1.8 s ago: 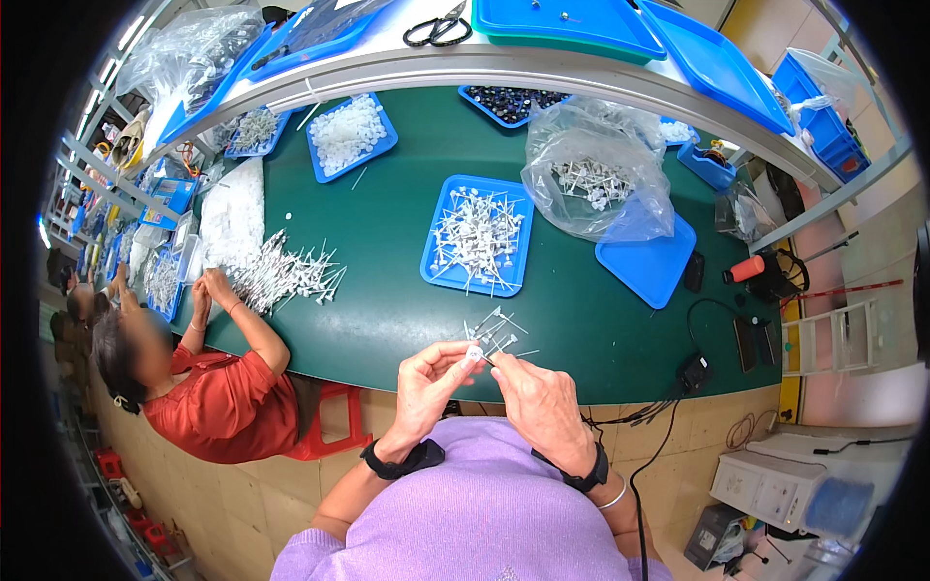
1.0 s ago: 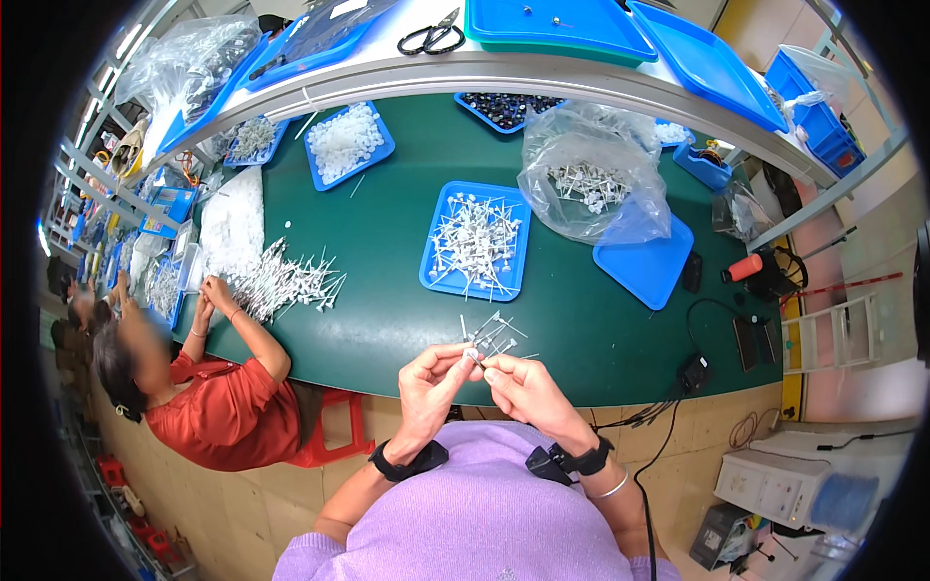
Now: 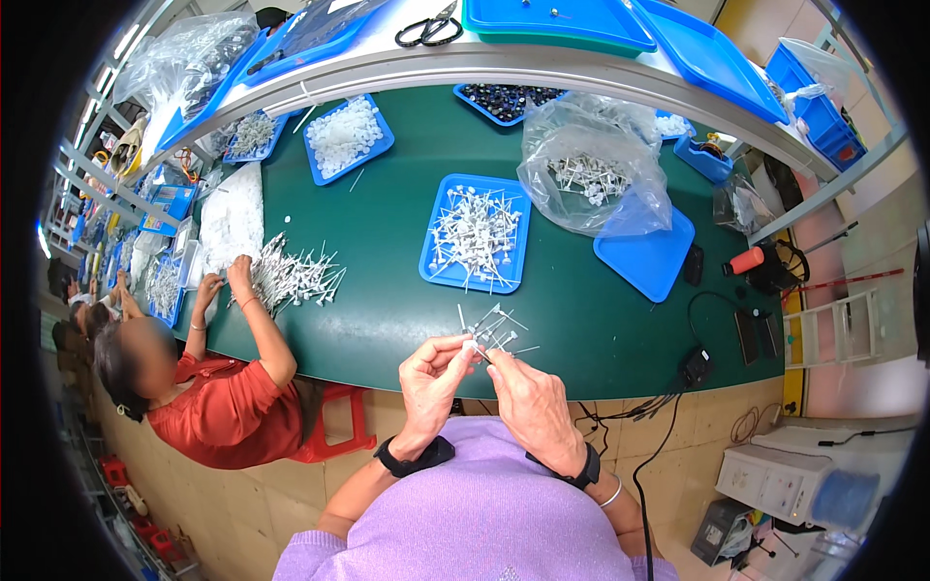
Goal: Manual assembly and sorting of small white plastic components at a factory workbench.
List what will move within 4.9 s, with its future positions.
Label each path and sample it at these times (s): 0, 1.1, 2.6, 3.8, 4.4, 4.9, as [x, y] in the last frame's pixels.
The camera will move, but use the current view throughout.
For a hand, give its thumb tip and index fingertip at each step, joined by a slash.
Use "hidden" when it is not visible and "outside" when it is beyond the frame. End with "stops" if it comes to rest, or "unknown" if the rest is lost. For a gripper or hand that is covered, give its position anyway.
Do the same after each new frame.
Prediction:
thin metal hand tool: [485, 357] [486, 362] [508, 359] [487, 360] stops
right hand: [494, 373]/[493, 359] [497, 368]/[475, 377] [517, 371]/[513, 362] [497, 373]/[491, 345] [497, 373]/[488, 340] [494, 367]/[496, 359]

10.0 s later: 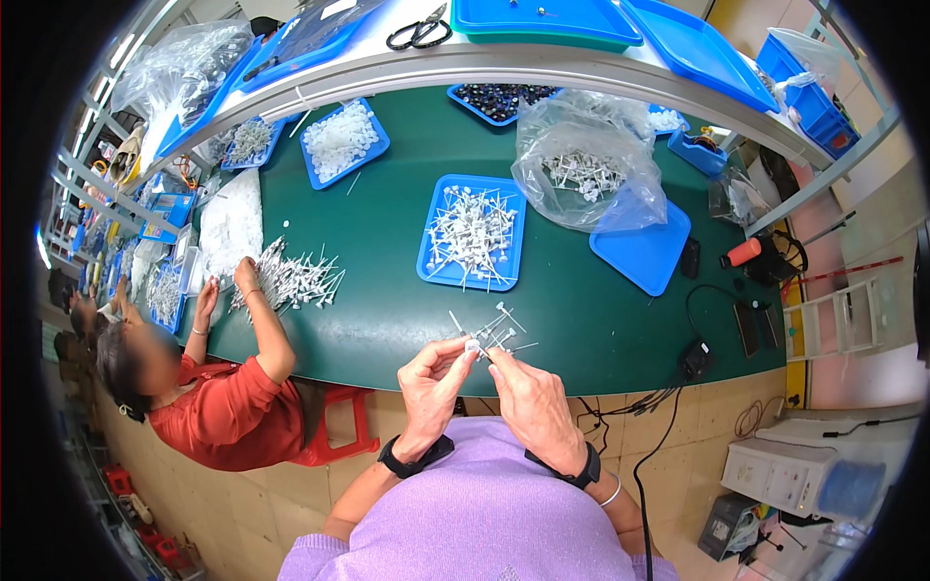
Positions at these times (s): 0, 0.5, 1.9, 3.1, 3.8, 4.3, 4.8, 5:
thin metal hand tool: [487, 356] [486, 355] [485, 356] [533, 364] [489, 354] [481, 353] stops
right hand: [496, 372]/[492, 354] [494, 370]/[494, 353] [495, 361]/[476, 371] [538, 375]/[526, 375] [498, 365]/[494, 353] [493, 367]/[483, 341] stops

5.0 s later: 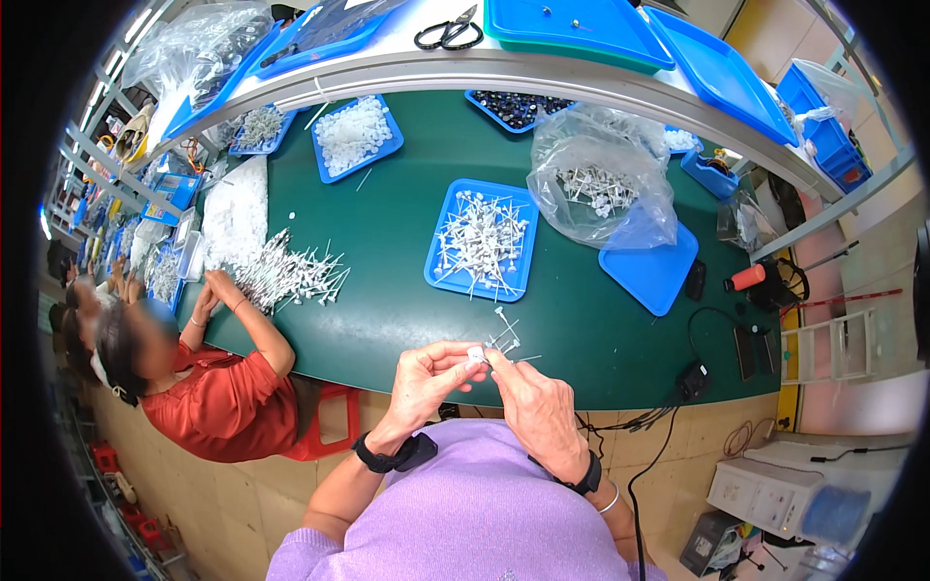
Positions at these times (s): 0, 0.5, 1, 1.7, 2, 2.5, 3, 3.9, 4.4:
right hand: [501, 379]/[493, 351] [504, 383]/[496, 357] [496, 378]/[493, 367] [494, 378]/[490, 372] [493, 377]/[494, 362] [498, 374]/[500, 359] [499, 377]/[499, 361] [498, 379]/[497, 368] [499, 379]/[485, 380]

